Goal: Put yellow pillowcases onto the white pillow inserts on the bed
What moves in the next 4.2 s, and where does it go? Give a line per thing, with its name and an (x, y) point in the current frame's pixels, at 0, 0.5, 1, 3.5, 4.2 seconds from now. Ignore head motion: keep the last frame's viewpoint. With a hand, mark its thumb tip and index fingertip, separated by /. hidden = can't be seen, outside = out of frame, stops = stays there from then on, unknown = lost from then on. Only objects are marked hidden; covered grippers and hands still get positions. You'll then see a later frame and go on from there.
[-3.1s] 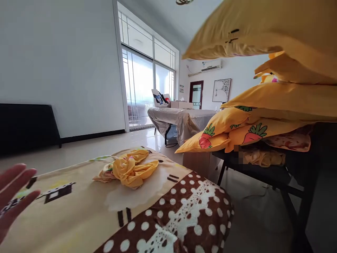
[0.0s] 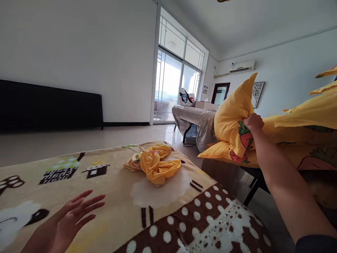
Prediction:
yellow carrot-print pillow: hidden (247, 137) (247, 137) (242, 136) (209, 143)

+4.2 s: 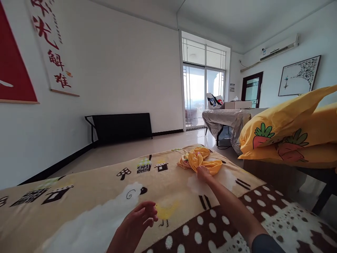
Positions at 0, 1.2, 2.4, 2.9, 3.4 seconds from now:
yellow zippered pillowcase: (200, 162) (170, 211) (159, 223) (137, 232) (146, 228)
left hand: (147, 207)/(154, 205) (150, 214)/(151, 199) unknown
right hand: (192, 170)/(193, 166) (183, 196)/(177, 197) (173, 220)/(175, 217) (180, 201)/(178, 200) (178, 190)/(179, 190)

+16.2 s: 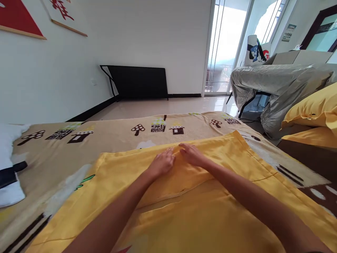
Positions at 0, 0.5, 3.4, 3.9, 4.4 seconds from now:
yellow zippered pillowcase: (176, 197) (172, 195) (180, 218) (180, 218) (183, 218)
right hand: (183, 149)/(181, 145) (230, 149)/(228, 142) outside/(237, 216) (281, 221)/(271, 194) (252, 193)/(246, 190)

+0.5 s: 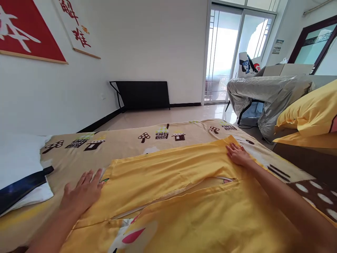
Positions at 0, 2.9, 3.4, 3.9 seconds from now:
yellow zippered pillowcase: (176, 197) (183, 213) (183, 213) (186, 211)
right hand: (227, 152)/(225, 146) (240, 241)/(228, 202) (272, 212)/(263, 190) (243, 186)/(239, 186)

